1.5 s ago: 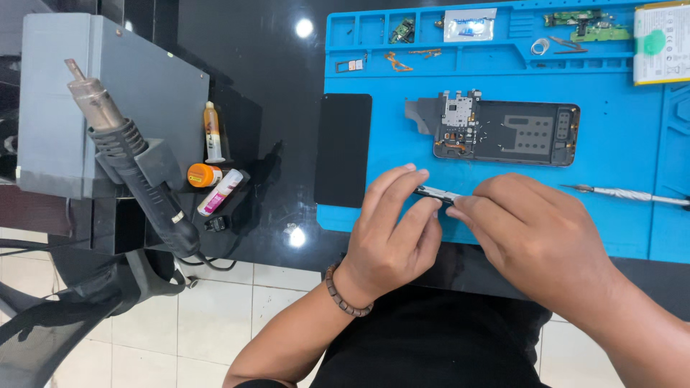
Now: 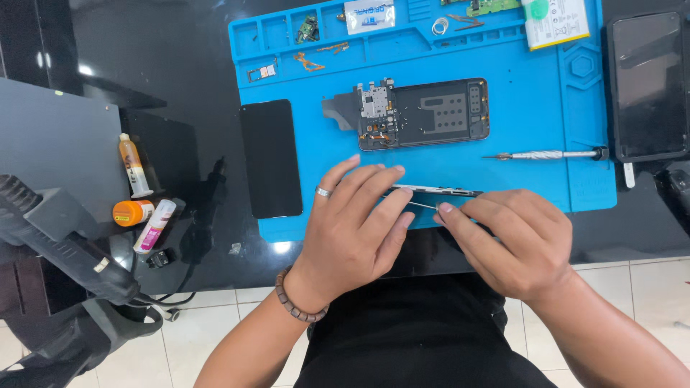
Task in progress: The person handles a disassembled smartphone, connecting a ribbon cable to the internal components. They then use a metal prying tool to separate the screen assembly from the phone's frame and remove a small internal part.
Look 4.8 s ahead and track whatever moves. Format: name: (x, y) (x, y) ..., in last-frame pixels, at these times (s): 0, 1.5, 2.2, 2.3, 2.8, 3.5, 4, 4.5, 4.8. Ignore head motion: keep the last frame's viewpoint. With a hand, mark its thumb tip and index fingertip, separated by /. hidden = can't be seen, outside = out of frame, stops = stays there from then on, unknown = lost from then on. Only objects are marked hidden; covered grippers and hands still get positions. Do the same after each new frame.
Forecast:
phone mid-frame with black rim: (431, 191) (359, 177) (331, 177) (330, 183) (341, 222) (338, 226) (330, 227) stops
silver-backed screen panel with ribbon cable: (429, 206) (416, 232) (414, 205) (414, 202) (414, 200) (401, 203) (382, 205) (391, 202) (401, 199)
gray guitar-style pry pick: hidden hidden hidden hidden (546, 152) (541, 107) stops
left hand: (411, 214)/(410, 195) (360, 183)/(359, 176) (347, 221)/(310, 188) (348, 228)/(306, 175) (356, 249)/(316, 188) (354, 253)/(318, 191) (347, 253)/(312, 192) (345, 251)/(308, 190) (344, 250)/(310, 180)
right hand: (441, 217)/(446, 211) (435, 280)/(424, 267) (461, 245)/(452, 237) (463, 237)/(453, 232) (545, 147)/(542, 137) (388, 226)/(371, 186) (373, 197)/(378, 187) (414, 196)/(368, 167) (365, 243)/(365, 204)

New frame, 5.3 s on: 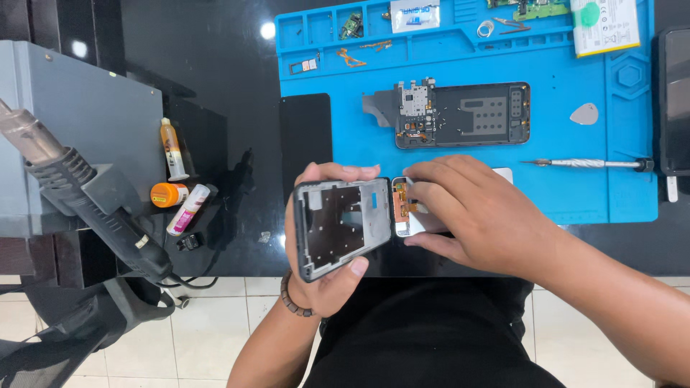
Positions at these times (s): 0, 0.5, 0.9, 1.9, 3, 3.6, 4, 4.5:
phone mid-frame with black rim: (342, 226) (336, 234) (353, 213) (372, 203) (391, 201) (402, 191) stops
silver-backed screen panel with ribbon cable: (444, 203) (454, 215) (515, 192) hidden (470, 34) stops
left hand: (357, 259)/(317, 170) (317, 251)/(305, 178) (296, 229)/(353, 151) (303, 180)/(376, 136) (383, 183)/(362, 139) (393, 178)/(357, 132) (400, 181)/(363, 135) (398, 183)/(363, 135)
right hand: (405, 242)/(409, 196) (413, 259)/(413, 210) (467, 238)/(481, 182) unknown

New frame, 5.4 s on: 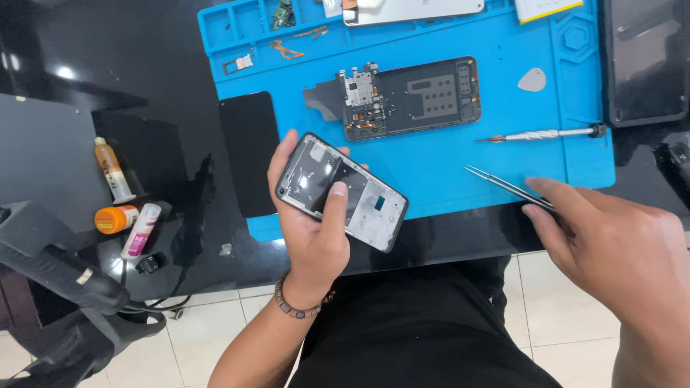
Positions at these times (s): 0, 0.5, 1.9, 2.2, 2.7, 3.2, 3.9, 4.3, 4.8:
metal tweezers: (515, 190) (458, 203) (441, 199) (433, 196) (427, 194) (410, 186) (394, 180) (388, 179) (389, 181)
left hand: (338, 184)/(298, 137) (353, 186)/(303, 143) (352, 186)/(304, 146) stops
right hand: (545, 207)/(542, 188) (480, 215)/(472, 201) (470, 205)/(451, 199) (462, 203)/(443, 196) (457, 199)/(438, 195) (447, 191)/(423, 187) (441, 186)/(412, 181) (434, 182)/(406, 178) (429, 181)/(406, 177)

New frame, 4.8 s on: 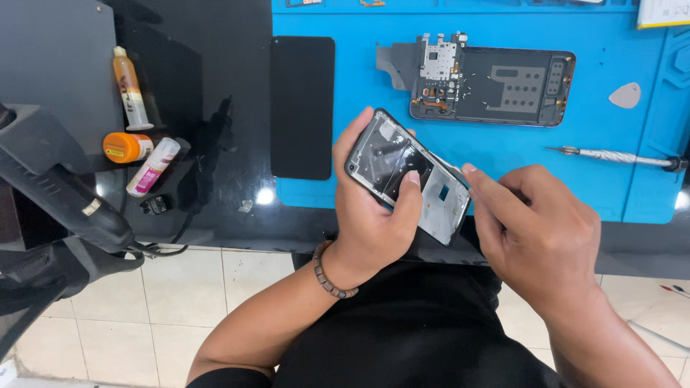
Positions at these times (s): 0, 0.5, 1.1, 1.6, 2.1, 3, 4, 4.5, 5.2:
phone mid-frame with black rim: (409, 177) (405, 177) (408, 177) (408, 178) (411, 182) (423, 235) (415, 247) (412, 244) (404, 236)
metal tweezers: (460, 170) (432, 148) (432, 141) (423, 134) (430, 138) (463, 162) (476, 166) (475, 168) (462, 176)
left hand: (412, 173)/(372, 113) (410, 174)/(370, 114) (411, 175)/(372, 114) (411, 176)/(371, 115) (413, 178)/(374, 115) (426, 222)/(421, 146) (424, 230)/(434, 155) (421, 225)/(434, 154) (405, 210)/(407, 161)
right hand: (486, 178)/(465, 168) (464, 160)/(442, 149) (461, 155)/(438, 142) (452, 149)/(431, 134) (458, 152)/(437, 137) (504, 165)/(471, 160) (519, 163)/(482, 162) (518, 165)/(478, 165) (495, 184)/(469, 175)

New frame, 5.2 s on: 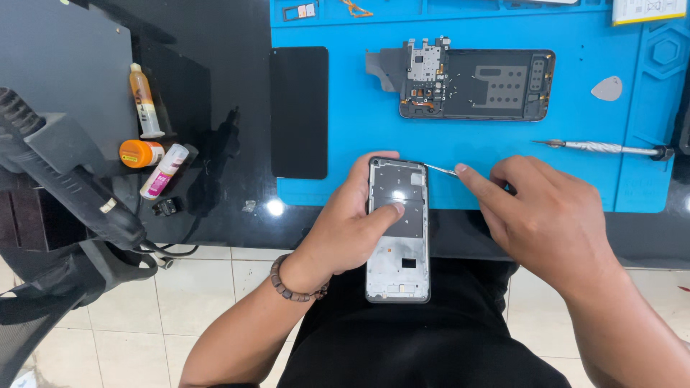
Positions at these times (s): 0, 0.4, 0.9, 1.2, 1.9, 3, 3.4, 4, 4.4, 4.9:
metal tweezers: (453, 172) (450, 169) (447, 166) (447, 167) (451, 167) (440, 165) (549, 173) (574, 196) (576, 182) (529, 171)
left hand: (398, 205)/(400, 160) (394, 203)/(398, 161) (394, 202)/(398, 161) (394, 201)/(398, 161) (394, 202)/(398, 162) (394, 201)/(398, 162) (396, 208)/(405, 158) (401, 209)/(407, 161) (405, 212)/(412, 166) (408, 218)/(415, 169)
right hand: (484, 179)/(458, 171) (487, 175)/(458, 166) (479, 175)/(454, 166) (483, 173)/(455, 164) (479, 174)/(454, 163) (472, 170)/(446, 163) (557, 179)/(555, 169) (569, 210)/(536, 171) (574, 190)/(574, 175) (504, 174)/(516, 158)

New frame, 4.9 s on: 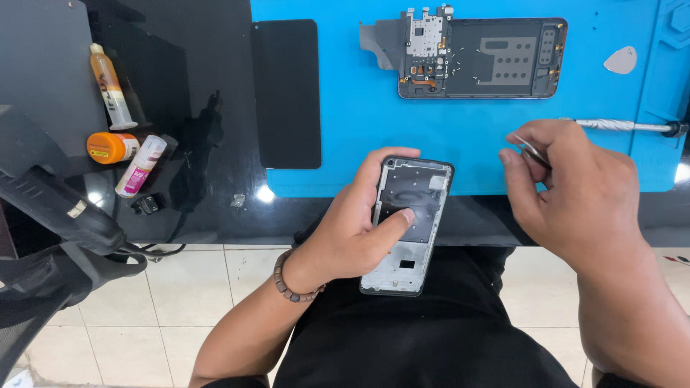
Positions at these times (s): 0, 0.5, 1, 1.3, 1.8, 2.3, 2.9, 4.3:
metal tweezers: (536, 154) (439, 163) (424, 162) (420, 159) (419, 157) (418, 158) (424, 158) (425, 158)
left hand: (410, 210)/(417, 156) (406, 206)/(397, 146) (404, 199)/(395, 148) (404, 199)/(390, 153) stops
right hand: (509, 157)/(523, 141) (462, 162)/(444, 159) (457, 165)/(430, 162) (451, 163)/(428, 160) (451, 160)/(425, 157) (449, 160)/(425, 156) (440, 167)/(416, 158) (451, 159)/(412, 153)

